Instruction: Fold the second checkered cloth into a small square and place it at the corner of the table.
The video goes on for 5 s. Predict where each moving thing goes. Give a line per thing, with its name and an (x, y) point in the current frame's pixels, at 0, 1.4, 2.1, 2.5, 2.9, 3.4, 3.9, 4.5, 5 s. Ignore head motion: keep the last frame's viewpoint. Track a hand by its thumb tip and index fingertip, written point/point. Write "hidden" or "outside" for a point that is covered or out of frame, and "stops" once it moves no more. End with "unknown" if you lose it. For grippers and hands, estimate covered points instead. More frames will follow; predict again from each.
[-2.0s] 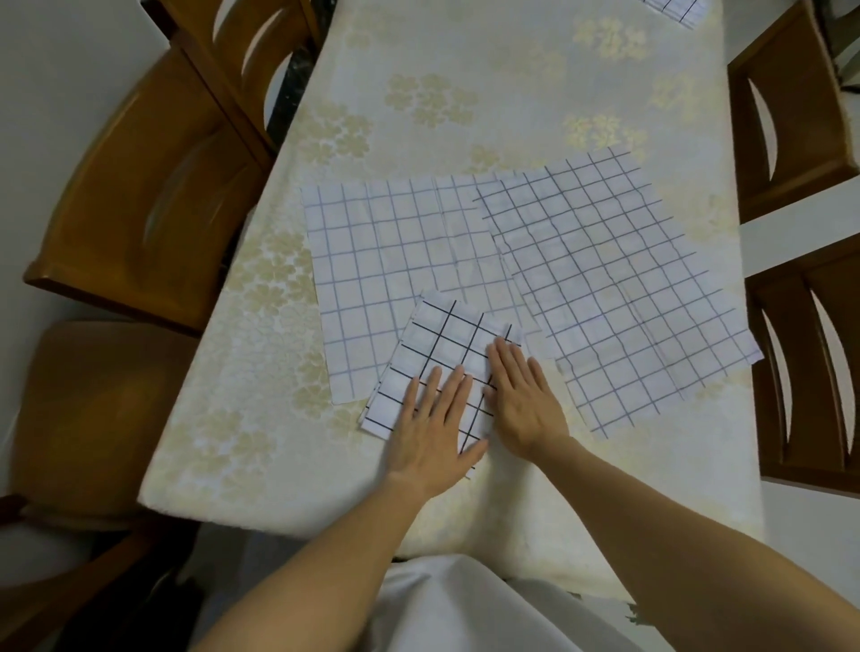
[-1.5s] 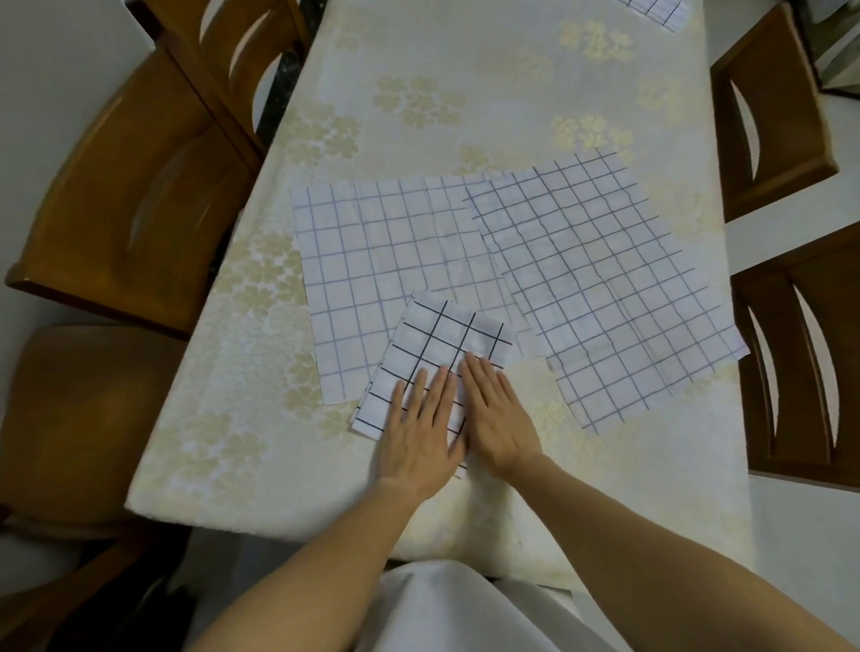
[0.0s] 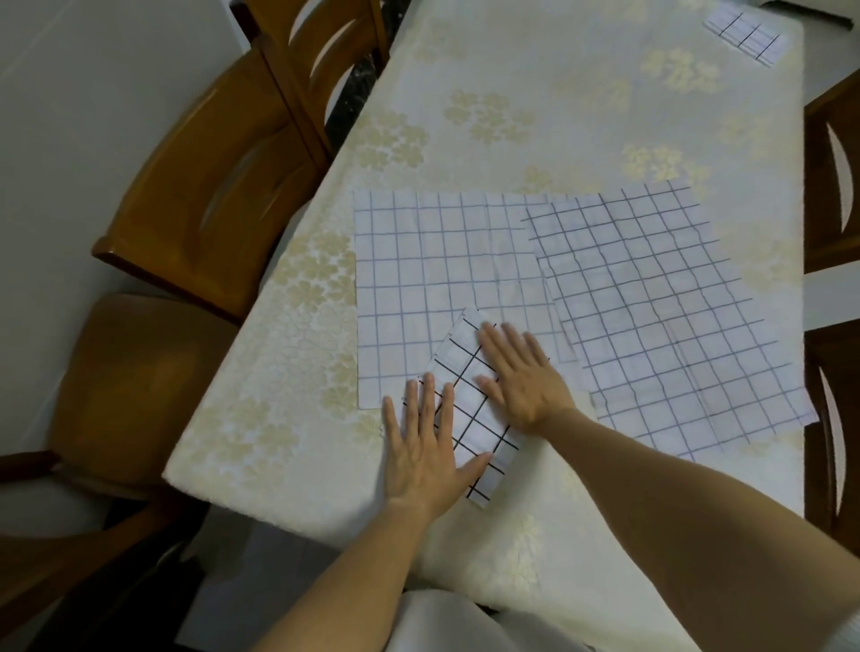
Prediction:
folded white cloth with black grid: (476, 407) (588, 450) (564, 420) (560, 422) (546, 420) (541, 423) (538, 423) (536, 431) (542, 462)
left hand: (488, 448)/(441, 385) (558, 452)/(571, 406) (555, 469)/(583, 418) (531, 384)/(542, 406) (510, 404)/(508, 392) (511, 429)/(519, 385) (539, 467)/(533, 406) (543, 460)/(522, 399) (573, 425)/(563, 410)
right hand: (483, 373)/(485, 331) (600, 493)/(596, 483) (571, 446)/(591, 416) (526, 436)/(575, 413) (531, 447)/(559, 414) (543, 455)/(563, 414) (578, 425)/(595, 389) (574, 439)/(600, 429) (580, 446)/(581, 447)

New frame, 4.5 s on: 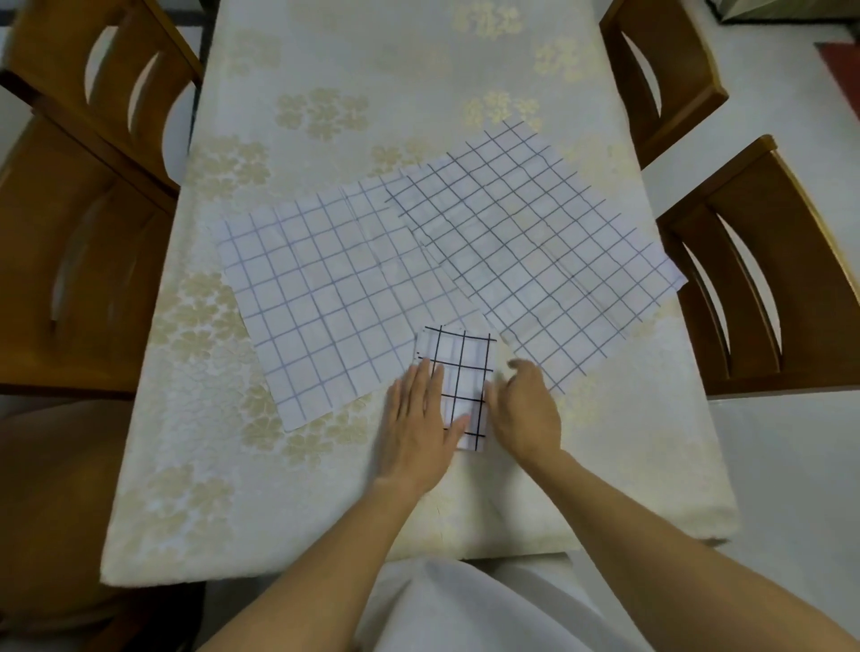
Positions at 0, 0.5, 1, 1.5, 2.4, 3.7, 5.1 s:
folded white cloth with black grid: (451, 387) (467, 411) (461, 402) (452, 390) stops
left hand: (465, 410)/(433, 363) (484, 369)/(475, 359) (438, 361)/(430, 367) (445, 389)/(445, 344) (427, 397)/(417, 356) (449, 392)/(436, 345) (431, 356)/(426, 360)
right hand: (490, 381)/(512, 363) (497, 385)/(500, 385) (506, 366)/(512, 373) (456, 396)/(459, 361) (465, 406)/(481, 365) (464, 399)/(485, 355) (497, 346)/(500, 338)

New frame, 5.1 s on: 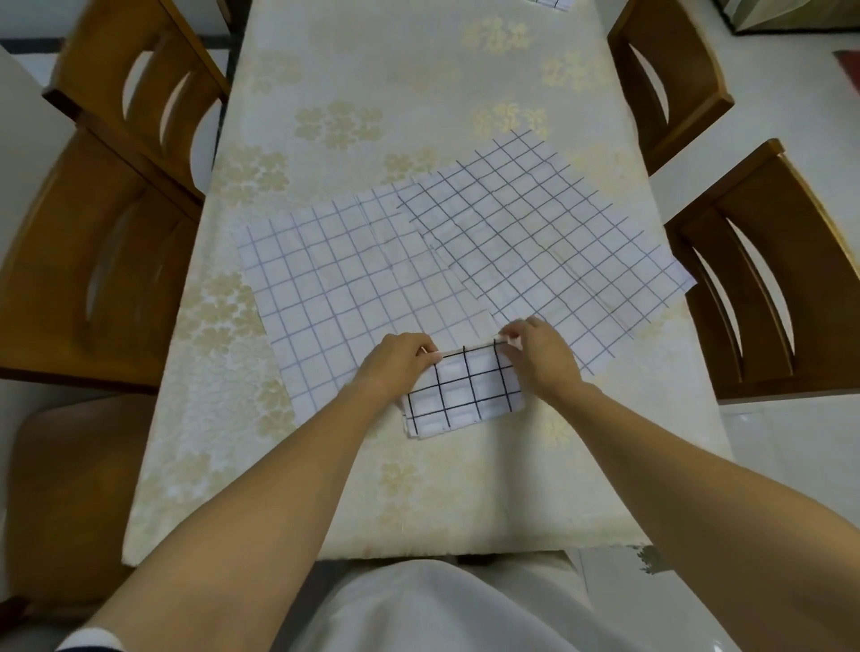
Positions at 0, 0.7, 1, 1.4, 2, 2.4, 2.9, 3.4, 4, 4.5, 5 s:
folded white cloth with black grid: (461, 390) (461, 388) (463, 396) (493, 377) (687, 309) outside outside outside outside outside outside
left hand: (438, 352)/(433, 357) (453, 409)/(429, 360) (444, 375)/(437, 349) (473, 365)/(478, 364) (624, 271)/(625, 278) (833, 338)/(787, 375) outside outside outside outside outside
right hand: (502, 344)/(506, 337) (481, 387)/(495, 346) (473, 377)/(510, 337) (523, 366)/(530, 365) (789, 292)/(765, 285) outside outside outside outside outside outside

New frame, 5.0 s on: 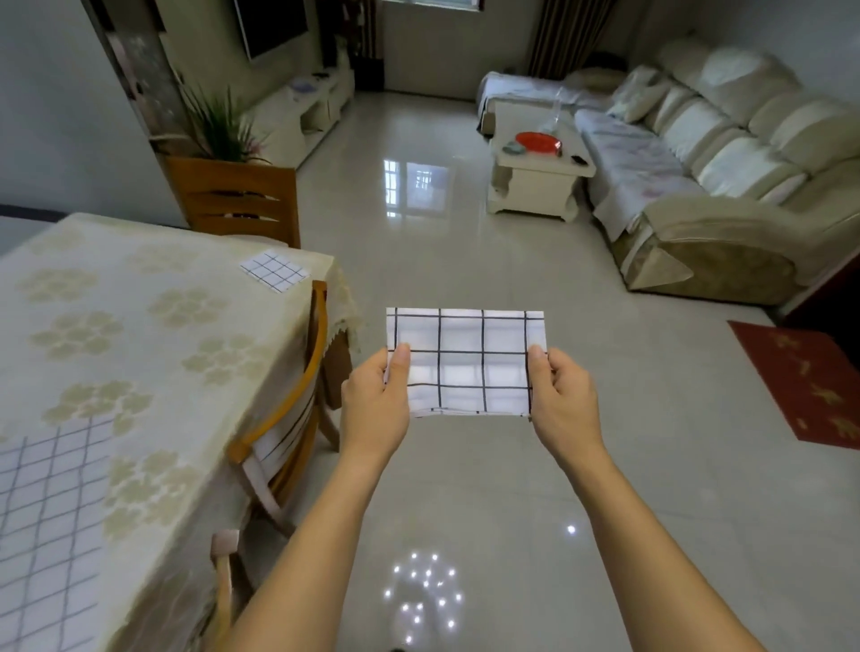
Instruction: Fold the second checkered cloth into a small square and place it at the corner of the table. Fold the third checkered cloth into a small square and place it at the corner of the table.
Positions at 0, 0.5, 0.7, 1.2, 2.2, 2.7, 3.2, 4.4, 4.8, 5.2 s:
folded white cloth with black grid: (466, 362) (439, 254) (439, 206) (393, 151) (287, 96) (229, 166) (200, 220) (208, 259) stops
left hand: (403, 345)/(389, 390) (399, 242)/(407, 272) (403, 196)/(417, 212) (364, 144)/(370, 169) (271, 96)/(280, 105) (227, 175)/(246, 190) (207, 234)/(214, 238) (234, 246)/(235, 253) (376, 225)/(378, 228) (448, 250)/(449, 254)
right hand: (534, 348)/(548, 389) (483, 239)/(486, 269) (477, 190)/(482, 220) (423, 135)/(432, 158) (297, 86)/(301, 93) (215, 140)/(231, 159) (188, 208)/(195, 209) (204, 226)/(211, 227) (327, 206)/(329, 213) (378, 243)/(377, 253)

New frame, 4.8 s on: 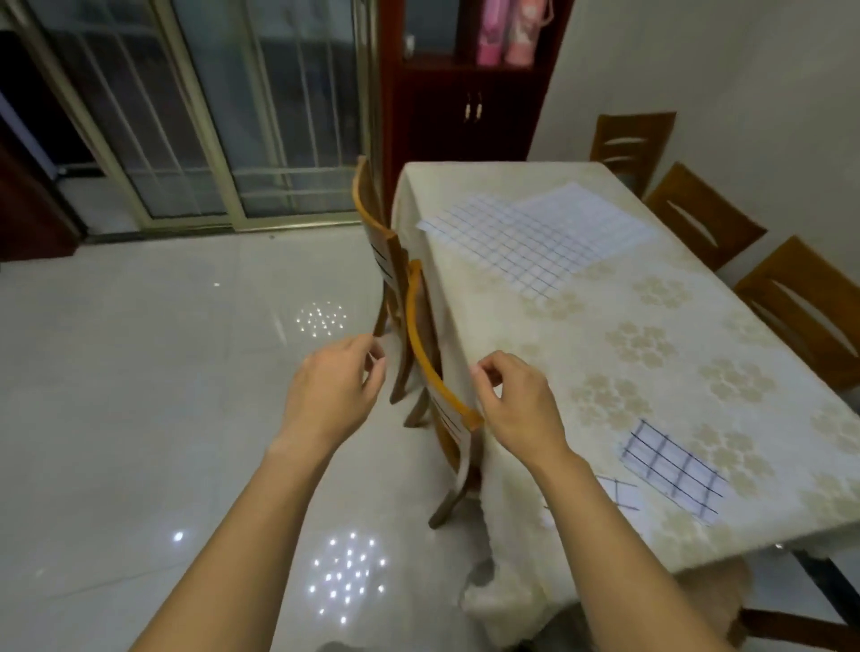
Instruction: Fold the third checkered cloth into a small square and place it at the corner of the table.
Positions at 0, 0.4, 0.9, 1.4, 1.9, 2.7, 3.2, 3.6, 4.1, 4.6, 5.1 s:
left hand: (383, 359)/(380, 364) (257, 343)/(257, 351) (269, 229)/(267, 236) (269, 163)/(269, 167) (272, 106)/(274, 110) (348, 64)/(349, 65) (386, 48)/(386, 50) (415, 46)/(415, 49) (467, 43)/(466, 46) (550, 68)/(550, 73) (557, 121)/(556, 128)
right hand: (474, 366)/(475, 382) (366, 333)/(369, 346) (335, 230)/(336, 241) (315, 157)/(316, 166) (319, 106)/(318, 113) (380, 74)/(378, 79) (408, 56)/(409, 60) (431, 61)/(433, 67) (480, 57)/(481, 61) (552, 74)/(553, 81) (541, 129)/(540, 134)

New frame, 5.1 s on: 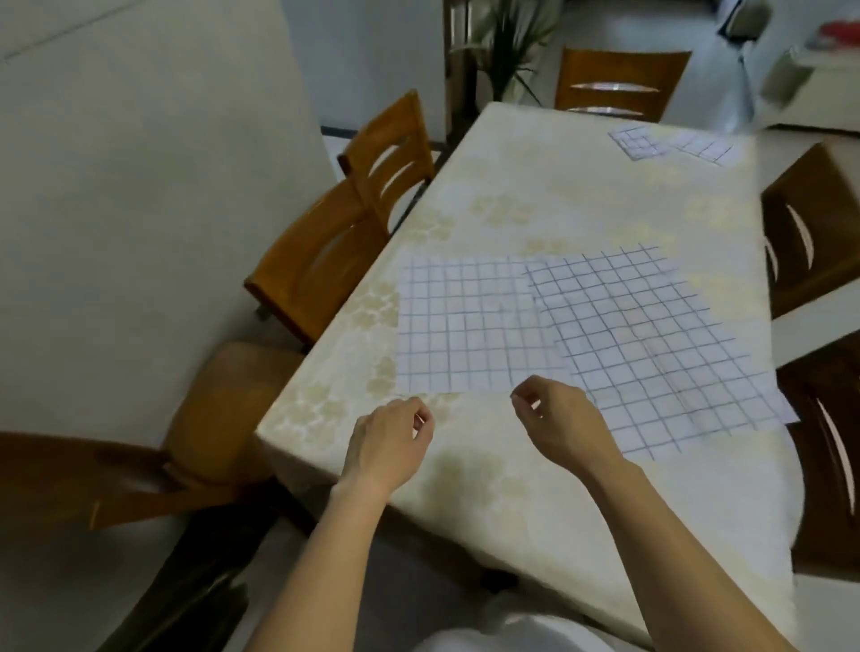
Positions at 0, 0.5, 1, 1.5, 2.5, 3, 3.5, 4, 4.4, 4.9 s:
white cloth with navy grid: (648, 344) (648, 344) (648, 344) (615, 348) (602, 384) (577, 416) stops
left hand: (430, 416)/(431, 417) (442, 367)/(439, 352) (481, 378)/(492, 349) (497, 392)/(500, 362) (512, 388)/(509, 390) (521, 458)/(504, 500) (560, 430)/(560, 384) (541, 419)/(535, 379) (560, 430)/(564, 394) (575, 437)/(572, 394)
right hand: (517, 396)/(514, 399) (514, 357)/(524, 336) (533, 379)/(568, 369) (529, 403)/(560, 385) (569, 424)/(585, 402) (528, 447)/(544, 420) (574, 423)/(597, 399) (616, 424)/(644, 403) (587, 426)/(605, 400) (667, 437)/(720, 460)

